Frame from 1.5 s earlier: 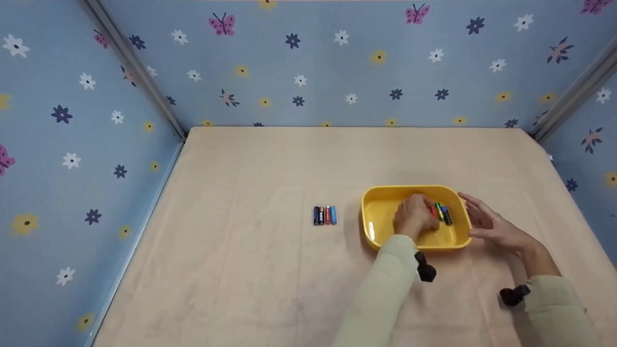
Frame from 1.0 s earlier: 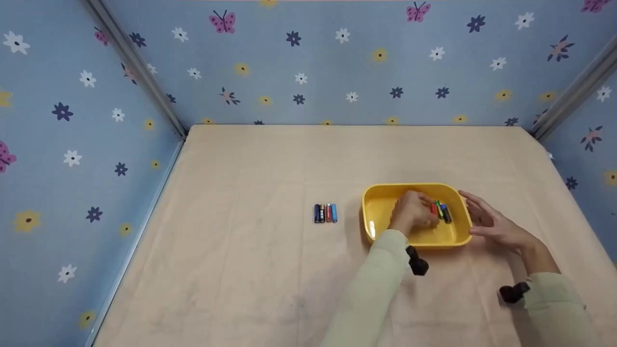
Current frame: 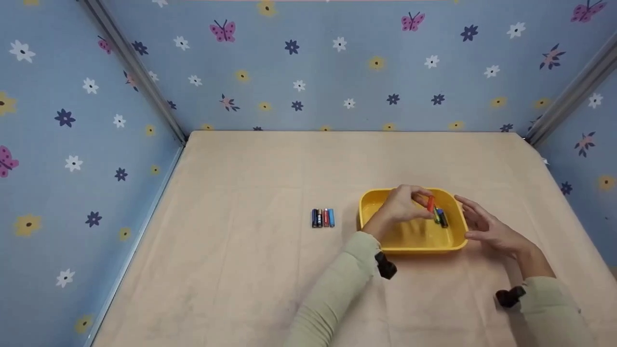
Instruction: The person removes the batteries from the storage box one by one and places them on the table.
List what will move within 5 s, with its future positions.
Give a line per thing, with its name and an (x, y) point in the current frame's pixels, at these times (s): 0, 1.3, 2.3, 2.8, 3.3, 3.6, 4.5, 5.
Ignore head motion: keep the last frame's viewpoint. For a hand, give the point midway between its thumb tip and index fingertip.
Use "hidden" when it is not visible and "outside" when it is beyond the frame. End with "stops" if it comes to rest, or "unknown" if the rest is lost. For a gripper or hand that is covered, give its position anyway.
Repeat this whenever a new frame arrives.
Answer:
red battery: (430, 204) (396, 199) (337, 198) (319, 199) (312, 205) (309, 212) (310, 217) (310, 217)
left hand: (426, 203) (391, 198) (332, 195) (314, 196) (306, 203) (304, 209) (304, 215) (303, 214)

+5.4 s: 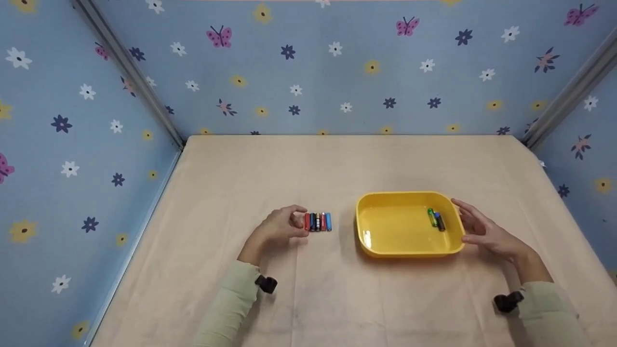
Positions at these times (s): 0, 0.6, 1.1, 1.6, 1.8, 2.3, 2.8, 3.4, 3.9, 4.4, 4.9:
left hand: (301, 217) (310, 206) (332, 208) (352, 210) (359, 212) (376, 210) (392, 210) (401, 210) (409, 208) (419, 210) (427, 215)

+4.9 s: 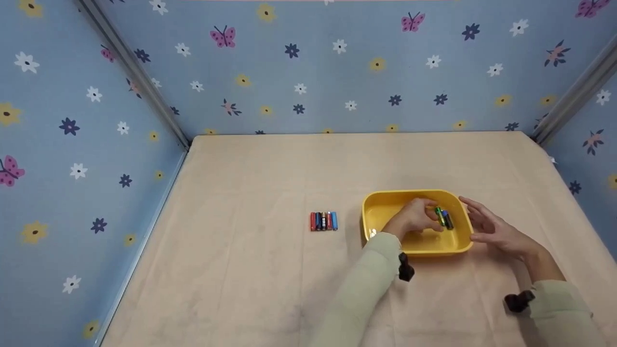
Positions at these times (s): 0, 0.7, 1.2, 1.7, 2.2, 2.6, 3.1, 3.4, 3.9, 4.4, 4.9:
green battery: (440, 217) (441, 220) (440, 219) (439, 220) (431, 217) (428, 212) (417, 211) (409, 209) (394, 207) (366, 202) (340, 197)
left hand: (434, 213) (435, 218) (436, 218) (433, 219) (427, 219) (423, 213) (411, 208) (402, 207) (387, 204) (361, 198) (335, 194)

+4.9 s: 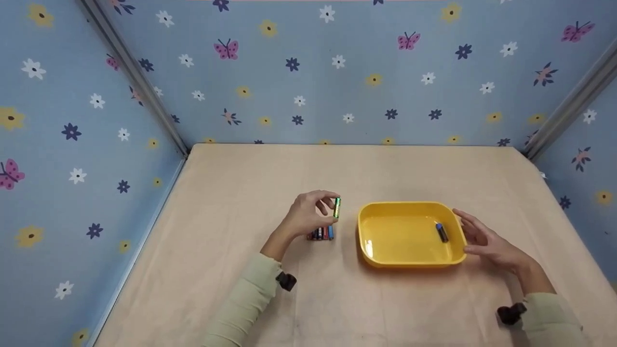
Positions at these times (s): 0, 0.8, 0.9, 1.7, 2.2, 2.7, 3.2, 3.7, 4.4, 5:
green battery: (336, 207) (308, 212) (305, 215) (304, 231) stops
left hand: (332, 204) (302, 210) (301, 212) (299, 228) (299, 227) (299, 227) (304, 219) (316, 218) (343, 217) (373, 219)

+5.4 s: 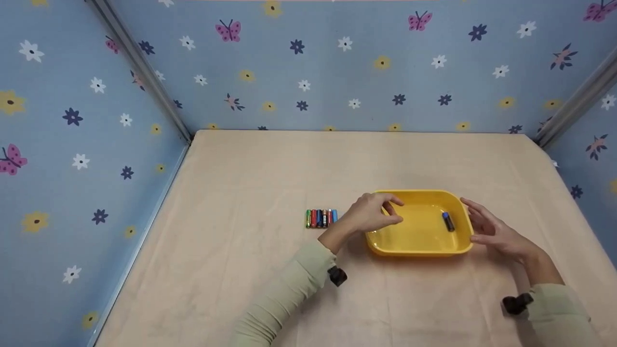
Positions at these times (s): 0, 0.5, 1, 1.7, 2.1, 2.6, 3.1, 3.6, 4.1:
left hand: (395, 209) (412, 208) (420, 211) (428, 212) (438, 216) (444, 222) stops

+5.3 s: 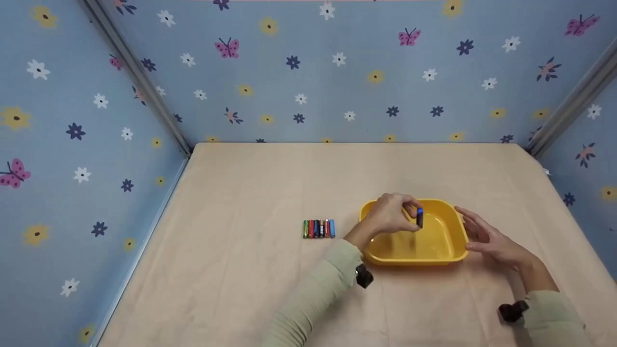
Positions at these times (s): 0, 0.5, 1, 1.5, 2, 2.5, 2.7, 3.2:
black and blue battery: (419, 218) (399, 220) (378, 220) (346, 215) (336, 218) (337, 222) stops
left hand: (413, 215) (392, 217) (371, 218) (340, 212) (330, 215) (330, 219) stops

